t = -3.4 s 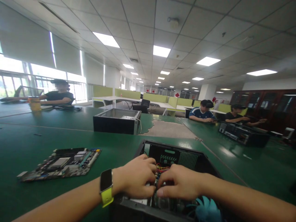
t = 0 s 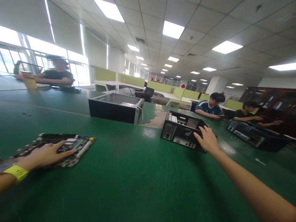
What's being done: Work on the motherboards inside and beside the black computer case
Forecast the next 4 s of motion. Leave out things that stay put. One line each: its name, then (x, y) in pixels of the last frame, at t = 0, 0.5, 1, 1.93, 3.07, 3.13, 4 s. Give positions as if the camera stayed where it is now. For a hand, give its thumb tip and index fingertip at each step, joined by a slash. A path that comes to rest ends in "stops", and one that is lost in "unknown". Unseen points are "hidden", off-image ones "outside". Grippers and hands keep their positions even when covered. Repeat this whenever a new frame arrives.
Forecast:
black computer case with blue fan: (186, 131) (189, 133) (189, 133) (189, 133) (189, 133) (189, 133) (190, 137)
loose motherboard: hidden (111, 187) outside outside (131, 211) (118, 198) (41, 152)
right hand: (195, 133)/(200, 127) (153, 169)/(156, 155) (158, 206)/(156, 202) (159, 199)/(155, 200) (186, 166)/(184, 163) (189, 159)/(188, 154) (181, 132)/(188, 136)

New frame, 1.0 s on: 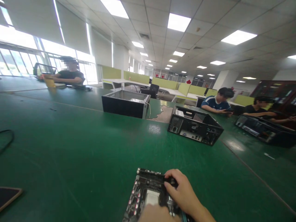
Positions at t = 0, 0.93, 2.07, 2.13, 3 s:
loose motherboard: (157, 202) (159, 202) (147, 183) (137, 173) (74, 137)
right hand: (168, 183)/(166, 180) (169, 178)/(165, 179) (193, 152)/(190, 150) (195, 147)/(194, 144) (187, 124)/(194, 129)

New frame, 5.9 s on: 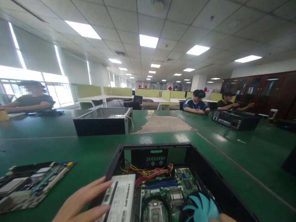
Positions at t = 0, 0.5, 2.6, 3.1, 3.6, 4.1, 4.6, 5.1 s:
black computer case with blue fan: (168, 179) (168, 163) (171, 129) stops
loose motherboard: (25, 186) (25, 186) hidden (129, 200) (147, 215) outside stops

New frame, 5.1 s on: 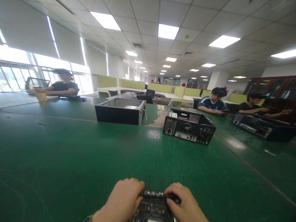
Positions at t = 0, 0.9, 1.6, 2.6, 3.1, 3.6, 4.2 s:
loose motherboard: (155, 215) (155, 215) (156, 216) (157, 216) (156, 217) (121, 182) (95, 156)
left hand: (138, 197)/(140, 197) (137, 195)/(139, 198) (136, 195)/(139, 198) outside unknown
right hand: (170, 201)/(165, 199) (171, 201)/(166, 200) (170, 201)/(166, 201) (171, 204)/(165, 198) (168, 199)/(165, 192) (185, 171)/(188, 183) (181, 175)/(186, 187)

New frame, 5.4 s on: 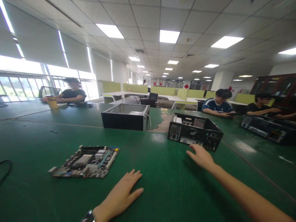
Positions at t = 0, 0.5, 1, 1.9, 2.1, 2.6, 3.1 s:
black computer case with blue fan: (194, 132) (194, 131) (195, 138) outside stops
left hand: (142, 192)/(143, 176) (142, 191)/(142, 177) (142, 190)/(142, 177) (197, 190)/(191, 183) unknown
right hand: (188, 152)/(190, 150) (184, 129)/(189, 127) (186, 134)/(190, 135) outside (214, 205)/(211, 195) (210, 193)/(205, 187) (210, 191)/(206, 185)

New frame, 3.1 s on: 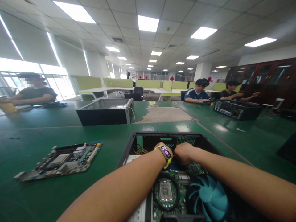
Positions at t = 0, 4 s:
right hand: (182, 162)/(180, 159) (137, 167)/(137, 155)

